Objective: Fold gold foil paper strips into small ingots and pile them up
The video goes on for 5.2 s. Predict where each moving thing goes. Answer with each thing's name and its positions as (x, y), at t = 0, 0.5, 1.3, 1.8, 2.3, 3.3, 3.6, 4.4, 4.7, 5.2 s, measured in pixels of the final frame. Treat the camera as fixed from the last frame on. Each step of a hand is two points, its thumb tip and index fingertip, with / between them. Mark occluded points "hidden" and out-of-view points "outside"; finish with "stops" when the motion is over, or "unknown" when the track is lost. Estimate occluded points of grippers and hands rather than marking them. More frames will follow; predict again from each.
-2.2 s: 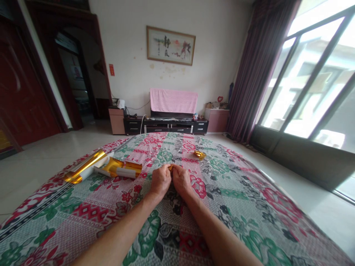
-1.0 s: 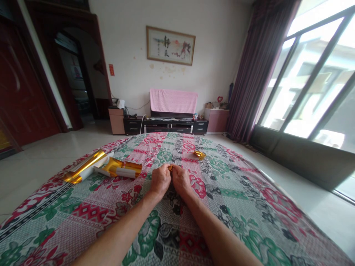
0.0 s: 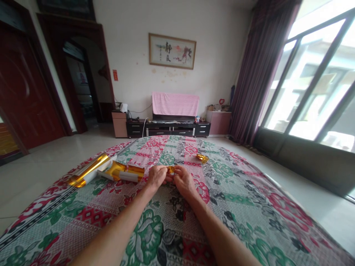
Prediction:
small gold foil ingot: (171, 171) (172, 170) (188, 165) (202, 164) (204, 162) stops
left hand: (166, 169)/(171, 168) (167, 167)/(171, 170) (170, 175)/(174, 175) (189, 167)/(191, 164) (199, 163)/(203, 162) (200, 164)/(205, 163) (200, 163)/(205, 163) (201, 163)/(205, 161) (200, 163)/(205, 160) (192, 165)/(195, 165)
right hand: (175, 176)/(173, 167) (173, 174)/(170, 172) (193, 168)/(190, 166) (205, 167)/(203, 167) (206, 166)/(204, 167) (213, 166)/(208, 163) (213, 165)/(208, 163) (213, 166)/(207, 162) (214, 165)/(208, 161) (210, 167)/(206, 168)

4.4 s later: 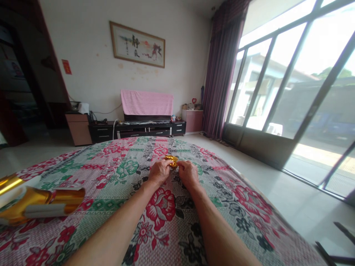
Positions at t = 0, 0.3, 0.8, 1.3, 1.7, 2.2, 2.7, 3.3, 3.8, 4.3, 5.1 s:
gold foil sheet with white backing: (58, 202) (58, 202) (58, 202) (58, 202) (58, 202) (65, 203) (104, 194) (124, 189) (125, 188) (129, 186) (137, 186)
left hand: (168, 165)/(174, 163) (168, 165)/(173, 161) (158, 170)/(163, 169) (122, 188)/(129, 187) (49, 175)/(61, 164) (56, 183)/(66, 174) (68, 177)/(78, 169) (116, 194)/(120, 192) (124, 188)/(125, 185) (123, 187)/(132, 181) (127, 197)/(140, 192)
right hand: (182, 166)/(176, 163) (182, 166)/(177, 161) (178, 169)/(174, 170) (142, 186)/(136, 187) (92, 192)/(94, 186) (84, 190)/(83, 196) (122, 183)/(121, 184) (136, 179)/(136, 179) (134, 180)/(132, 181) (147, 173)/(139, 173) (142, 179)/(141, 174)

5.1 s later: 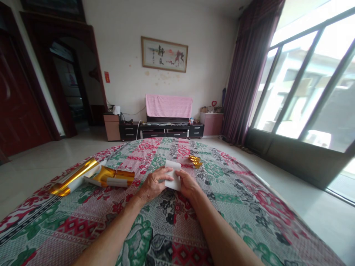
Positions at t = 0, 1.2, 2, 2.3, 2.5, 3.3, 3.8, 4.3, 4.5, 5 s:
gold foil sheet with white backing: (173, 175) (169, 177) (165, 176) (164, 176) (163, 176) (163, 175) (163, 176) (161, 177) (160, 177) (159, 176)
left hand: (165, 182)/(174, 181) (166, 172)/(166, 173) (164, 171)/(162, 163) (164, 171)/(164, 172) (163, 171)/(164, 172) (164, 170)/(164, 172) (164, 171)/(164, 173) (165, 173)/(166, 174) (164, 172)/(164, 175) (161, 171)/(161, 174)
right hand: (174, 171)/(172, 167) (172, 172)/(167, 170) (170, 172)/(166, 170) (170, 171)/(167, 170) (171, 170)/(167, 170) (172, 169)/(168, 170) (172, 170)/(169, 171) (170, 171)/(167, 173) stops

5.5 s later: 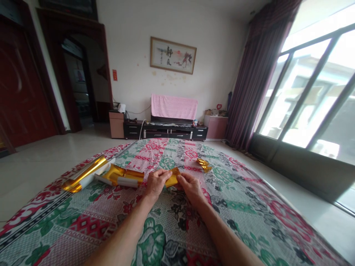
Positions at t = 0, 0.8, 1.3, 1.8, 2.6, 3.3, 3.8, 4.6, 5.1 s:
gold foil sheet with white backing: (172, 177) (174, 175) (176, 175) (176, 174) (174, 176) (173, 182) (178, 171) (178, 173) (178, 183)
left hand: (171, 172)/(171, 176) (172, 170)/(171, 174) (172, 169)/(172, 172) (173, 171)/(172, 171) (172, 171)/(172, 171) (173, 176)/(171, 178) (171, 174)/(171, 165) (170, 178)/(175, 176) (168, 185)/(174, 184)
right hand: (178, 176)/(174, 176) (175, 178)/(173, 177) (173, 182)/(173, 181) (171, 184)/(172, 183) (180, 175)/(175, 178) (183, 187)/(177, 179) (186, 176)/(182, 174) (187, 179)/(182, 176) (189, 190)/(182, 185)

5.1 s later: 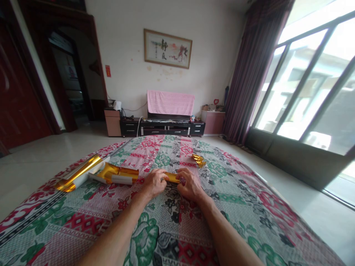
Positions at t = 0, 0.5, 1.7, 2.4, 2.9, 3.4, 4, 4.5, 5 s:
left hand: (162, 180)/(169, 180) (166, 180)/(170, 181) (169, 184)/(171, 185) (171, 184)/(172, 180) (171, 184)/(172, 181) (164, 185)/(171, 183) (161, 185)/(170, 184) (165, 187)/(170, 185) (168, 181)/(172, 179)
right hand: (182, 185)/(176, 180) (179, 181)/(176, 184) (182, 182)/(177, 180) (178, 184)/(177, 178) (179, 184)/(178, 178) (183, 185)/(178, 178) (177, 191)/(174, 190) (179, 186)/(177, 190) (179, 179)/(178, 183)

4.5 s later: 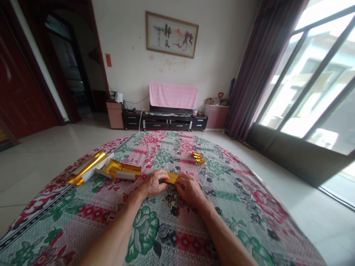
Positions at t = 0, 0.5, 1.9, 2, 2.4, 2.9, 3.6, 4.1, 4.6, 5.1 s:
left hand: (165, 183)/(170, 182) (169, 178)/(172, 176) (167, 176)/(171, 175) (168, 176)/(171, 176) (169, 176)/(171, 179) (169, 177)/(171, 179) (167, 180)/(171, 175) (165, 176)/(168, 176) (167, 178)/(169, 178) (171, 175)/(171, 176)
right hand: (178, 184)/(176, 186) (179, 177)/(178, 180) (179, 177)/(178, 173) (180, 177)/(178, 172) (180, 178)/(178, 175) (180, 179)/(178, 176) (180, 179)/(178, 179) (178, 180)/(176, 181) (179, 177)/(176, 168) (177, 182)/(173, 171)

